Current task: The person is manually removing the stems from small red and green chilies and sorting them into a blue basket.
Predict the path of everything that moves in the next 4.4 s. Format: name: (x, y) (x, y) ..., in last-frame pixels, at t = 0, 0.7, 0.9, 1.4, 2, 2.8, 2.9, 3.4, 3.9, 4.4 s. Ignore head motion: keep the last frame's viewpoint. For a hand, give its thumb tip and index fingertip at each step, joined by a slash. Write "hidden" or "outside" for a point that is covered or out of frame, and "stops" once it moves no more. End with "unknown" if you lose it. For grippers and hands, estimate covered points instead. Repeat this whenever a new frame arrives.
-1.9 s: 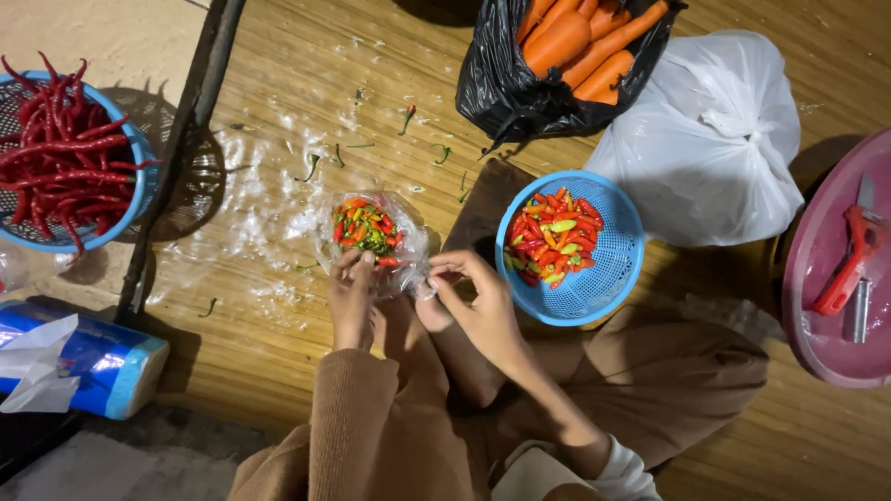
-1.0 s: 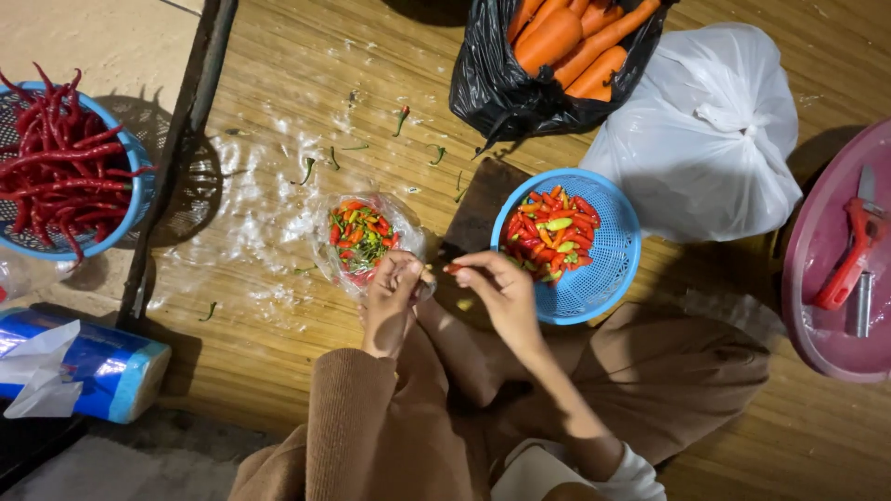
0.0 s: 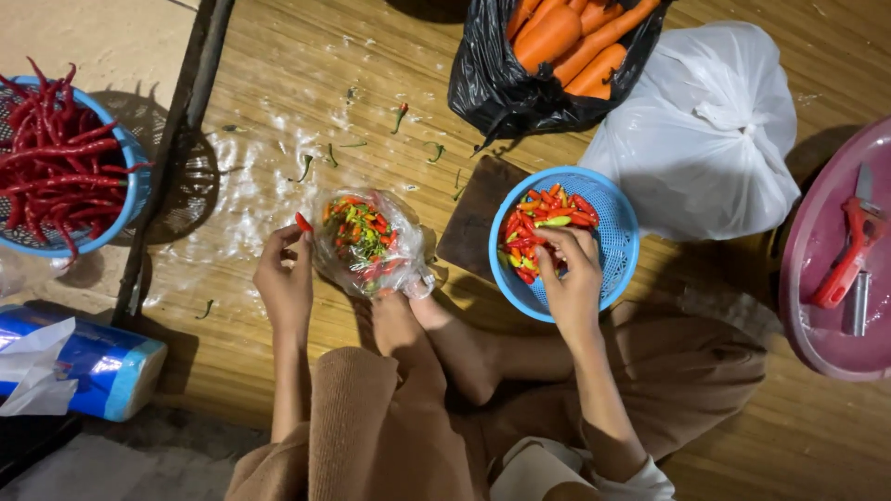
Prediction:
small red chili: (302, 223) (489, 288) (478, 301) (544, 256) hidden hidden hidden hidden hidden hidden
small red-orange chili: hidden hidden hidden hidden hidden (499, 291) (514, 275) (546, 242) hidden hidden
small orange chili: hidden hidden hidden hidden hidden hidden hidden hidden (358, 227) (489, 275)
left hand: (307, 235)/(303, 227) (467, 300)/(471, 298) (464, 306)/(474, 302) (370, 249)/(372, 225) (343, 244)/(346, 233) (472, 300)/(478, 298) (456, 284)/(456, 276) (357, 243)/(347, 237) (363, 240)/(355, 238) (467, 280)/(475, 299)
right hand: (536, 247)/(533, 230) (477, 289)/(476, 288) (485, 286)/(473, 291) (529, 258)/(527, 245) (527, 257)/(543, 224) (493, 295)/(488, 287) (500, 279)/(493, 270) (551, 247)/(538, 242) (548, 247)/(541, 241) (487, 280)/(485, 265)

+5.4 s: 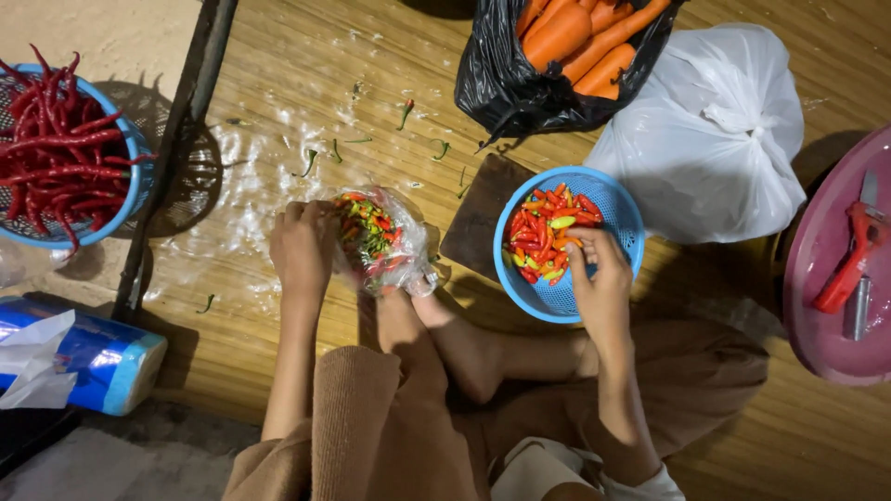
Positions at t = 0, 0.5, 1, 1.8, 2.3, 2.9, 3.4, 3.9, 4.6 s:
small red-orange chili: hidden (368, 218) (493, 287) (504, 292) (575, 250) hidden hidden hidden hidden
small red-orange chili: hidden hidden hidden hidden hidden (355, 206) (490, 273) (494, 288) hidden
left hand: (336, 226)/(329, 213) (351, 235)/(353, 234) (478, 298)/(483, 290) (460, 296)/(464, 290) (368, 229)/(349, 221) (341, 218)/(335, 217) (466, 272)/(468, 270) (472, 283)/(475, 291) (325, 227)/(316, 223)
right hand: (568, 242)/(565, 230) (549, 248)/(555, 233) (502, 278)/(495, 277) (518, 276)/(504, 276) (564, 253)/(559, 242) (557, 251)/(558, 237) (480, 288)/(485, 263) (499, 280)/(493, 279) (546, 255)/(538, 247)

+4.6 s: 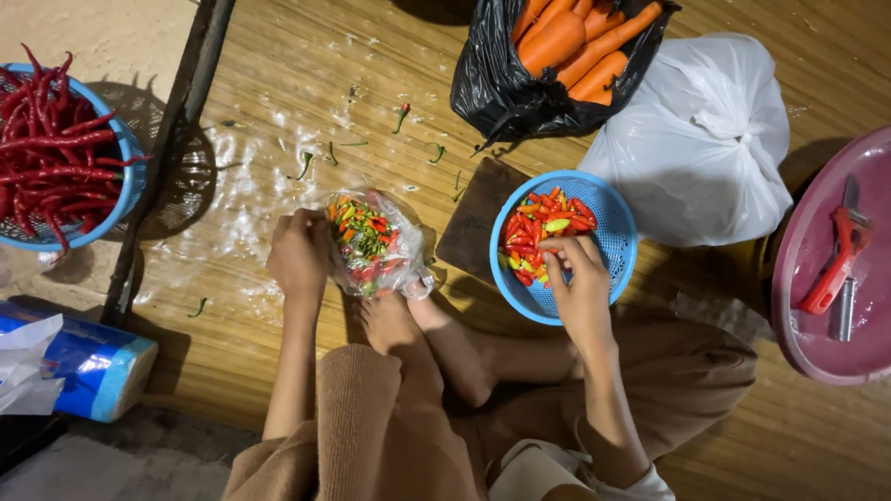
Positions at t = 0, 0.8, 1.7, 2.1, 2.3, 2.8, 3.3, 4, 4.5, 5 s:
plump light orange chili: hidden (330, 210) (524, 275) (522, 274) (519, 276) (524, 274) (522, 282) (530, 274) (525, 282) (557, 254)
left hand: (326, 228)/(317, 224) (323, 220)/(321, 212) (504, 275)/(499, 277) (506, 270)/(500, 272) (503, 271)/(496, 275) (508, 267)/(503, 270) (512, 281)/(498, 295) (512, 291)/(499, 277) (492, 291)/(489, 282) (353, 210)/(355, 199)
right hand: (545, 254)/(537, 246) (549, 253)/(545, 245) (512, 283)/(515, 265) (512, 274)/(522, 272) (508, 276)/(518, 275) (517, 280)/(522, 268) (512, 282)/(523, 283) (525, 277)/(524, 265) (533, 280)/(521, 274) (554, 262)/(547, 247)

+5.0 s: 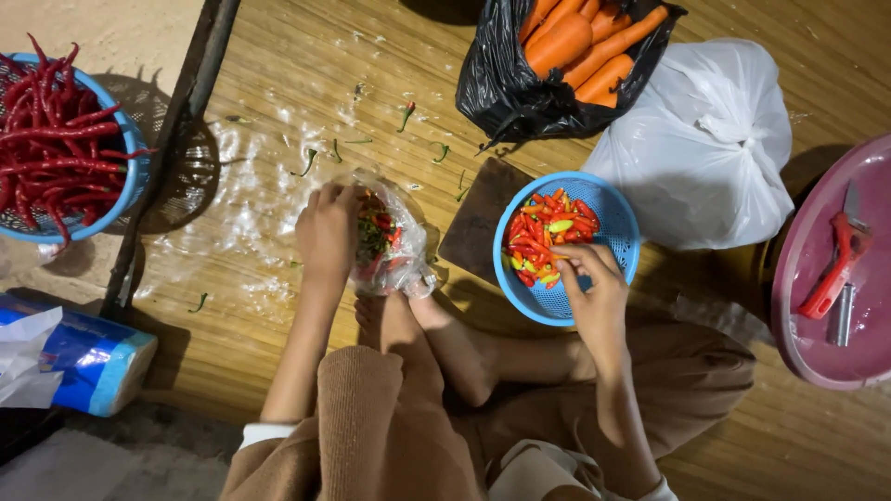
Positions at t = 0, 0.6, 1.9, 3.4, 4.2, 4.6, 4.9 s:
small red chili: hidden hidden hidden (614, 272) (580, 292) hidden hidden
left hand: (357, 207)/(359, 197) (362, 225)/(357, 217) (372, 211)/(376, 210) (585, 280)/(607, 266) (563, 303)/(568, 301) (374, 224)/(377, 218) (394, 222)/(388, 208)
right hand: (558, 263)/(551, 247) (551, 258)/(549, 245) (564, 257)/(562, 245) (607, 286)/(607, 270) (591, 290)/(580, 290) (595, 264)/(607, 241) (587, 258)/(599, 232)

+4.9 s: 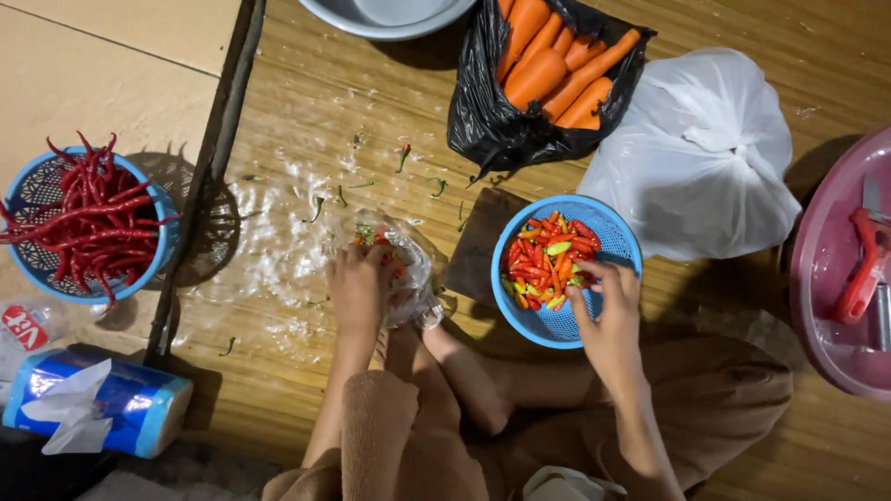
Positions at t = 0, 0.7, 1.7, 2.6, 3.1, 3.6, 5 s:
small red chili: hidden (514, 309) (567, 286) hidden hidden hidden hidden
small pale green chili: hidden hidden hidden (420, 279) (493, 308) (503, 310) hidden
left hand: (393, 268)/(387, 255) (503, 316)/(506, 304) (455, 298)/(455, 293) (414, 291)/(417, 273) (483, 316)/(487, 306) (480, 313)/(480, 305) (354, 262)/(351, 252)
right hand: (571, 290)/(579, 264) (495, 321)/(495, 307) (568, 292)/(568, 281) (534, 298)/(528, 286) (505, 314)/(501, 310) (516, 312)/(510, 304) (543, 295)/(553, 263)

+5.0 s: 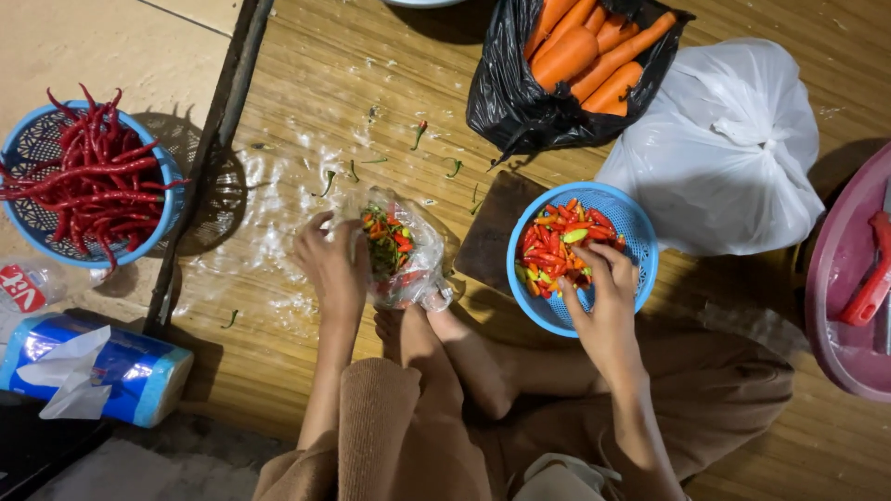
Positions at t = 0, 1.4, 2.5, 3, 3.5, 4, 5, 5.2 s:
small yellow-green chili: hidden hidden hidden (502, 293) (587, 273) hidden hidden hidden
left hand: (363, 236)/(362, 225) (471, 279)/(473, 277) (493, 298)/(474, 293) (488, 303)/(486, 293) (392, 245)/(388, 238) (365, 223)/(360, 212) (440, 267)/(453, 262) (385, 253)/(390, 238)
right hand: (560, 280)/(573, 248) (547, 295)/(538, 284) (487, 298)/(485, 288) (496, 298)/(502, 290) (584, 279)/(592, 269) (607, 267)/(598, 253) (566, 278)/(560, 270) (587, 266)/(588, 257)

